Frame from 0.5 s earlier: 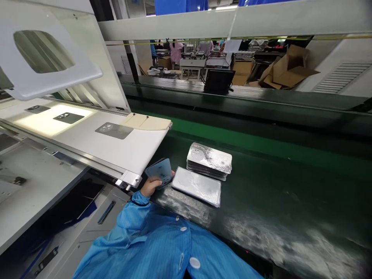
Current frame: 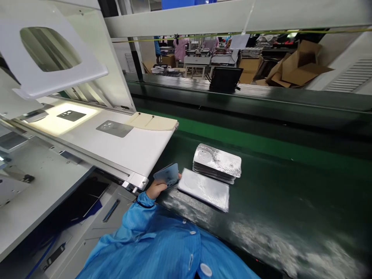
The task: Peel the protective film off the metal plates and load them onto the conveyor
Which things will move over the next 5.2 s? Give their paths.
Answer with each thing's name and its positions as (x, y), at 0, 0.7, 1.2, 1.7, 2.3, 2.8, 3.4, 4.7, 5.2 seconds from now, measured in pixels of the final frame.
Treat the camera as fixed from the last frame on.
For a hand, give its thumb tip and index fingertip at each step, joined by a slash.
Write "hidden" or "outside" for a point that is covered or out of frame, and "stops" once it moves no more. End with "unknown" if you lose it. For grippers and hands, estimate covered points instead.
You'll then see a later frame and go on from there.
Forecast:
metal phone back plate: (167, 175) (177, 186) (189, 175) (210, 155) (214, 155) (165, 136) (134, 138) (131, 132) (127, 130)
left hand: (169, 186)/(176, 174) (177, 193)/(186, 181) (179, 181)/(183, 163) (172, 180)/(173, 173) (173, 182)/(174, 176) (170, 181)/(171, 179) stops

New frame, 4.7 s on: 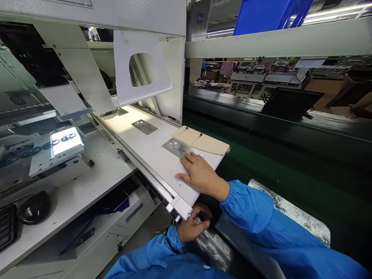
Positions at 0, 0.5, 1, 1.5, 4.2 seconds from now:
metal phone back plate: (183, 151) (180, 149) (169, 144) stops
metal phone back plate: (247, 248) (247, 248) (246, 237) (249, 244) (216, 219)
left hand: (210, 222)/(210, 217) (211, 223)/(210, 217) (214, 227)/(213, 220) (244, 259)/(238, 238) unknown
right hand: (175, 175)/(181, 159) (177, 179)/(182, 159) (255, 253)/(254, 236) outside/(272, 249) (234, 209)/(224, 208)

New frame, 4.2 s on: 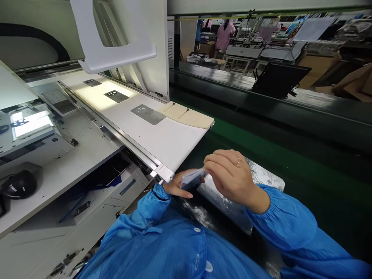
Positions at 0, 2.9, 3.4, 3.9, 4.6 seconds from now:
metal phone back plate: (260, 174) (260, 174) (256, 173) (240, 149) (168, 128)
metal phone back plate: (194, 177) (185, 179) (184, 180) (190, 182) (191, 186)

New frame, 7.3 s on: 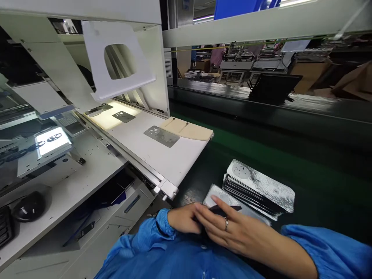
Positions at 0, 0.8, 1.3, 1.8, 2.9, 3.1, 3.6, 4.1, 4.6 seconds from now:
metal phone back plate: (220, 210) (255, 182) (258, 186) stops
metal phone back plate: (247, 212) (247, 212) (247, 212) (239, 217) (239, 221) (240, 218) (211, 221) (193, 190) (196, 199)
right hand: (215, 235)/(202, 232) (273, 209)/(268, 188) (277, 207)/(270, 188) (255, 236)/(257, 217) (252, 224)/(254, 219) (263, 224)/(258, 223) (249, 225)/(239, 215) (263, 197)/(260, 180) (265, 195)/(257, 184)

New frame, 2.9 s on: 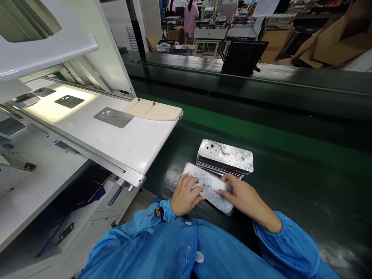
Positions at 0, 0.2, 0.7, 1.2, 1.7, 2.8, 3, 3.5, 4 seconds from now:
metal phone back plate: (226, 155) (226, 155) (226, 155) (226, 155) (226, 153) (134, 124) (137, 129) (135, 126) (136, 124)
metal phone back plate: (209, 188) (207, 187) (177, 199) (165, 171) (170, 178) (168, 185) stops
left hand: (205, 197)/(202, 190) (204, 205)/(200, 195) (182, 205)/(187, 179) (171, 187)/(175, 166) (173, 190)/(177, 168) (174, 201)/(179, 175) stops
right hand: (219, 188)/(221, 184) (224, 188)/(221, 188) (208, 193)/(198, 187) (228, 164)/(226, 149) (229, 162)/(224, 154) (151, 132)/(143, 125) (144, 141)/(140, 134) (130, 157)/(137, 136) (126, 152)/(136, 132)

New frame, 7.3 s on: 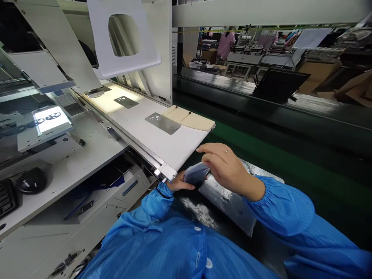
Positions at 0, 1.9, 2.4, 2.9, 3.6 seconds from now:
metal phone back plate: (196, 173) (194, 177) (194, 172) (231, 192) (250, 174)
left hand: (197, 190)/(205, 172) (197, 192)/(204, 178) (197, 183)/(206, 179) (220, 207)/(221, 211) (237, 185)/(236, 168)

